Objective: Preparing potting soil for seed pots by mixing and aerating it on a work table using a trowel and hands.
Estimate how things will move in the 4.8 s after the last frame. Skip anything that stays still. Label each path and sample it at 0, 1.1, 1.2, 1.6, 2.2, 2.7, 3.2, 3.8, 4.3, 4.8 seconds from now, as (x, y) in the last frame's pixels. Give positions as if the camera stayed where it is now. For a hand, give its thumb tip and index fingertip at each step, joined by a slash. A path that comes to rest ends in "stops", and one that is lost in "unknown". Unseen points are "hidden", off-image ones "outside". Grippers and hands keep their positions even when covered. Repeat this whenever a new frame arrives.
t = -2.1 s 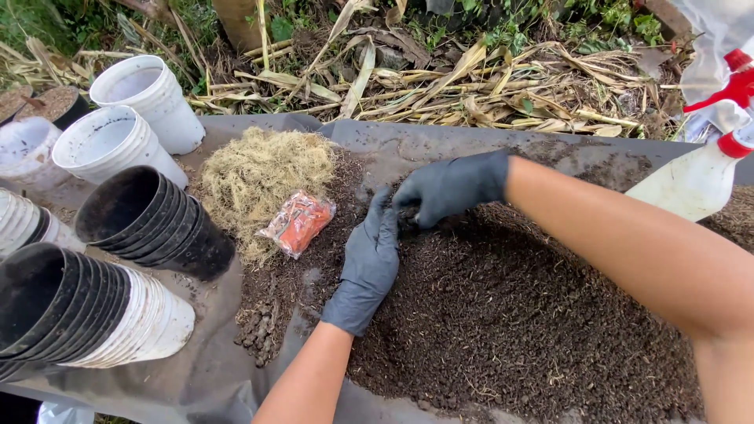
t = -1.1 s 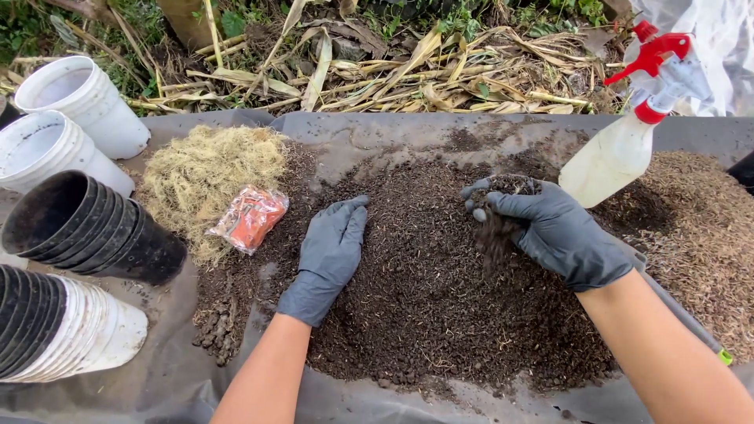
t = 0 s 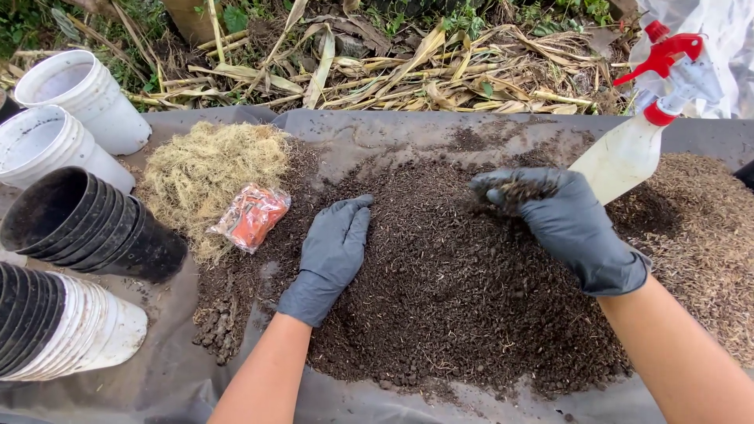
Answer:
gray garden trowel with green-tipped handle: (663, 289) (663, 289) (663, 289) (663, 289) (663, 289) (663, 289) (663, 289) (663, 289) (640, 278) (627, 228)
pile of dark potting soil: (459, 277) (474, 277) (473, 276) (459, 281) (468, 281) (473, 284) (469, 283) (485, 282) stops
left hand: (367, 212)/(374, 197) (382, 249)/(402, 219) (384, 249)/(402, 216) (382, 250)/(383, 208) (381, 250)/(385, 218) (369, 223)/(363, 197) (353, 221)/(368, 207) (369, 220)/(371, 208) (391, 236)/(378, 201) (392, 236)/(378, 200)
right hand: (485, 196)/(476, 184) (498, 188)/(493, 171) (471, 197)/(459, 178) (464, 233)/(440, 221) (433, 171)/(431, 169) (384, 205)/(378, 195) (489, 204)/(468, 176) (549, 207)/(535, 198) (651, 324)/(674, 313) (644, 245)/(662, 288)

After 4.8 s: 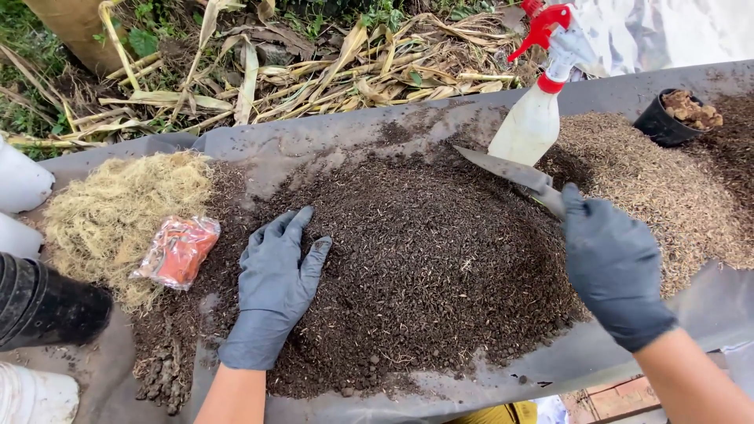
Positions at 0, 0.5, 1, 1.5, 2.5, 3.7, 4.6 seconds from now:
gray garden trowel with green-tipped handle: (540, 188) (525, 198) (622, 231) (583, 248) (525, 196) (502, 229) (525, 211)
pile of dark potting soil: (430, 265) (425, 262) (432, 267) (430, 264) (418, 270) (413, 271) (414, 263)
left hand: (326, 240)/(309, 206) (326, 241)/(309, 207) (326, 241)/(310, 207) (327, 241)/(309, 207) (326, 242)/(307, 207) (343, 258)/(334, 207) (320, 368)/(285, 234)
right hand: (560, 202)/(583, 237) (562, 231)/(553, 200) (646, 242)/(647, 297) (603, 278)/(609, 264) (551, 232)/(558, 196) (578, 241)/(523, 210) (546, 238)/(548, 204)

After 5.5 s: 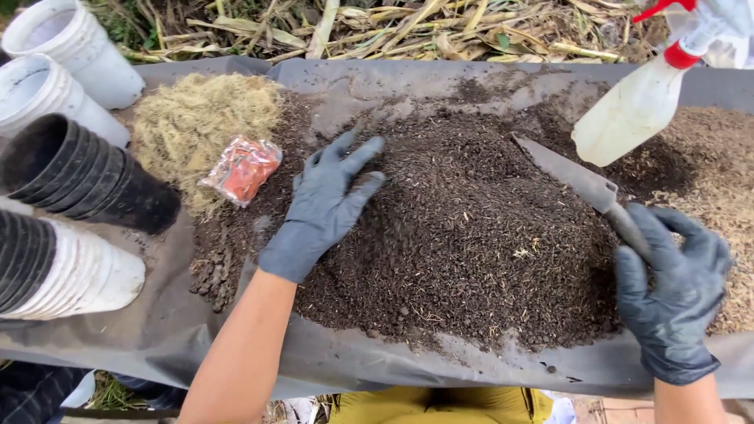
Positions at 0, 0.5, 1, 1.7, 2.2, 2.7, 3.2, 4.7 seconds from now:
pile of dark potting soil: (459, 230) (442, 225) (441, 231) (445, 234) (452, 220) (446, 222) (450, 230) (455, 230)
left hand: (383, 179)/(383, 141) (352, 166)/(367, 140) (343, 154)/(366, 141) (355, 178)/(370, 157) (349, 163)/(358, 153) (332, 147)/(342, 139) (339, 153)/(342, 143) (442, 224)/(438, 139)
right hand: (615, 251)/(633, 204) (478, 219)/(441, 203) (418, 160)/(433, 137) (452, 172)/(428, 160) (451, 305)/(406, 304) (379, 252)/(365, 205) (392, 212)/(375, 216) (428, 210)/(428, 168)

